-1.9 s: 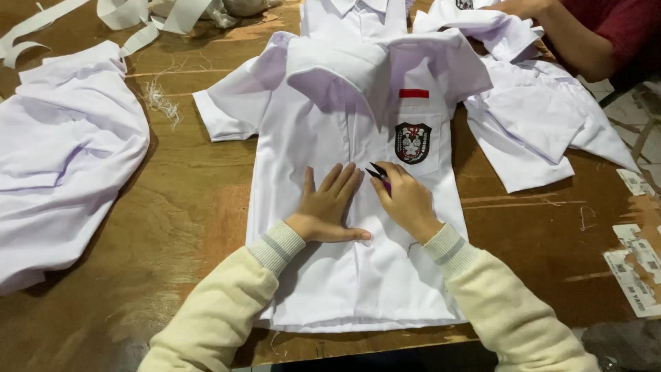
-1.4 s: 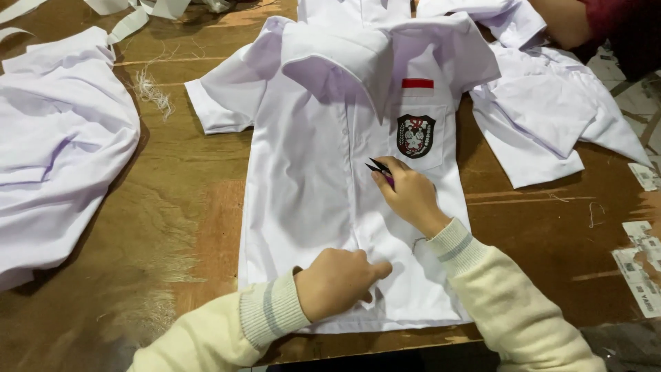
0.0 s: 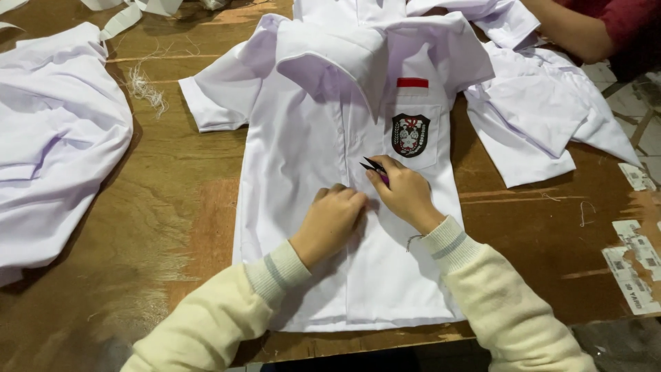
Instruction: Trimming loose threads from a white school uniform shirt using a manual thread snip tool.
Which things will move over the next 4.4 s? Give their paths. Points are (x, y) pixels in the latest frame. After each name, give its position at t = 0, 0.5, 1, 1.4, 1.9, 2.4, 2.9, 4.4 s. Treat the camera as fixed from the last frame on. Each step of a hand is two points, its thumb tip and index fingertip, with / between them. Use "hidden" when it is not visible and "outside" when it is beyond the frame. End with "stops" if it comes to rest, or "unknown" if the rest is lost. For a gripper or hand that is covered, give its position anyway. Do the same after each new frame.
black and purple thread snips: (379, 170) (378, 171) (377, 175) (377, 184) (378, 184) (377, 180) (380, 182) (369, 182)
left hand: (365, 210)/(361, 211) (356, 198)/(344, 193) (350, 191)/(345, 190) (352, 190)/(348, 189) (356, 192)/(348, 195) (358, 203)/(352, 198) stops
right hand: (369, 174)/(373, 163) (368, 174)/(371, 163) (367, 179)/(367, 162) (366, 188)/(362, 172) (372, 187)/(363, 177) (369, 182)/(361, 172) (371, 188)/(368, 172) (364, 183)/(361, 177)

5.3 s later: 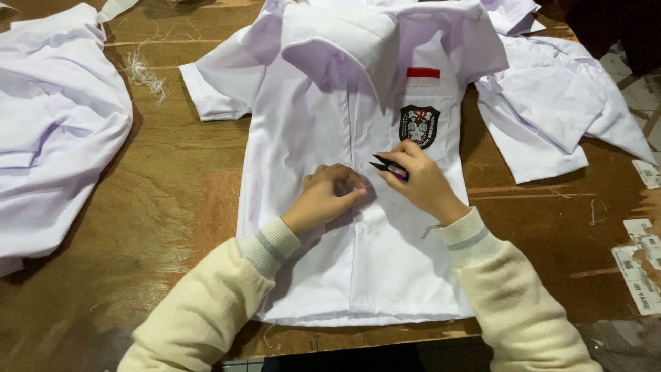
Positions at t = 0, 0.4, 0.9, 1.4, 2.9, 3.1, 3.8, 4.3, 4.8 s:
black and purple thread snips: (390, 168) (401, 199) (390, 207) (388, 208) (385, 211) (385, 210) (390, 202) (394, 196) (404, 179)
left hand: (366, 194)/(362, 192) (364, 203)/(359, 201) (362, 198)/(358, 195) (365, 202)/(364, 198) (367, 203)/(365, 199) (367, 203)/(365, 199) (363, 195)/(363, 192) (160, 63)/(162, 66) (133, 76)/(106, 64)
right hand: (381, 173)/(379, 157) (393, 208)/(383, 195) (381, 220)/(377, 209) (380, 221)/(378, 210) (370, 224)/(382, 217) (370, 225)/(382, 217) (378, 213)/(376, 204) (385, 208)/(378, 193) (393, 186)/(386, 173)

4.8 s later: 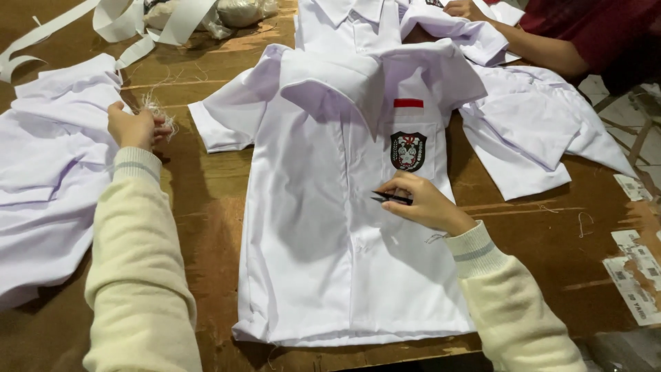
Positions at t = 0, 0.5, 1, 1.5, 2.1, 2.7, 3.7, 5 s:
white school uniform shirt with badge: (346, 184) (346, 184) (346, 184) (346, 184) (346, 184) (346, 184) (346, 184) (353, 225)
black and purple thread snips: (393, 198) (402, 193) (386, 311) (398, 323) (403, 321) (406, 323) (409, 320) (542, 333)
left hand: (144, 113)/(120, 104) (201, 136)/(201, 100) (336, 337)/(343, 307) (338, 310)/(337, 299) (343, 258)/(341, 259) (283, 209)/(287, 208) (134, 94)/(119, 102) (245, 343)/(234, 321)
right hand: (384, 205)/(377, 194) (388, 207)/(389, 184) (378, 329)/(376, 303) (391, 340)/(387, 317) (387, 336)/(392, 321) (385, 334)/(400, 327) (385, 328)/(398, 326) (513, 330)/(528, 347)

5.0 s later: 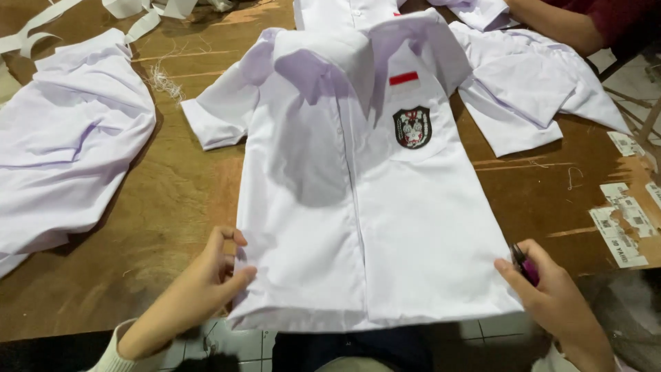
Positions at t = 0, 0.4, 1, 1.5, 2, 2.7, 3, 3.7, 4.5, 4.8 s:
white school uniform shirt with badge: (349, 172) (348, 197) (348, 191) stops
black and purple thread snips: (524, 265) (520, 242) (404, 138) (400, 146) (403, 143) (403, 161) (402, 165) (399, 169) stops
left hand: (252, 271)/(242, 254) (279, 251)/(272, 239) (328, 62)/(321, 55) (312, 90)/(293, 68) (372, 179)/(370, 171) (374, 165)/(368, 164) stops
right hand: (498, 264)/(511, 279) (495, 243)/(500, 242) (394, 141)/(391, 135) (389, 147)/(388, 139) (391, 143)/(390, 140) (395, 168)/(393, 154) (393, 179)/(392, 163) (394, 181)/(394, 169) stops

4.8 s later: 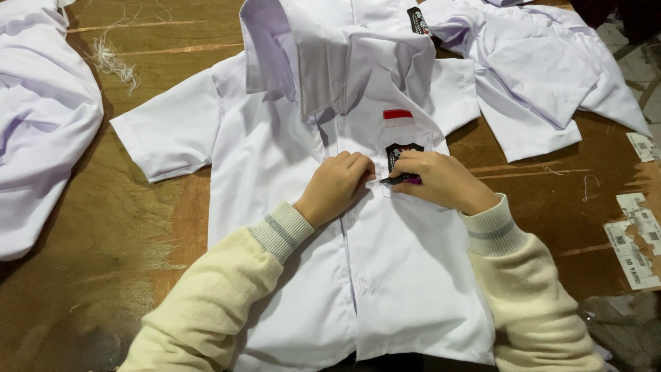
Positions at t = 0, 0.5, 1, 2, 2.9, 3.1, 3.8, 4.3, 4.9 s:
black and purple thread snips: (401, 180) (406, 174) (413, 167) (413, 140) (435, 142) (435, 145) (407, 174) (400, 176) (399, 177)
left hand: (373, 173)/(368, 170) (372, 167)/(365, 165) (102, 41)/(100, 44) (375, 174)/(379, 162) (370, 153)/(373, 155) (380, 180)/(374, 172) (376, 171)/(369, 168) stops
right hand: (396, 190)/(396, 180) (397, 188)/(397, 172) (401, 181)/(398, 165) (408, 147)/(408, 136) (431, 120)/(424, 122) (427, 122)/(424, 123) (398, 186)/(398, 170) (393, 188)/(394, 173) (392, 186)/(393, 176)

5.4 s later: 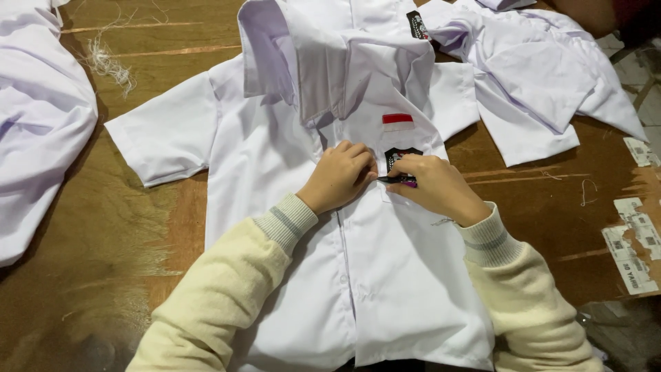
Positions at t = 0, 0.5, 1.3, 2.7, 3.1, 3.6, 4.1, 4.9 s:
black and purple thread snips: (399, 180) (399, 180) (456, 124) (425, 175) (424, 180) (424, 194) (424, 194) (446, 156)
left hand: (375, 174)/(368, 173) (374, 175)/(369, 173) (62, 34)/(69, 35) (393, 214)/(389, 201) (393, 203)/(388, 200) (391, 194)/(384, 193) (357, 146)/(366, 161) (31, 35)/(31, 33)
right hand: (392, 190)/(392, 180) (393, 189)/(391, 178) (446, 128)/(451, 119) (416, 187)/(413, 175) (418, 193)/(414, 178) (415, 208)/(413, 192) (417, 206)/(415, 192) (431, 165)/(432, 153)

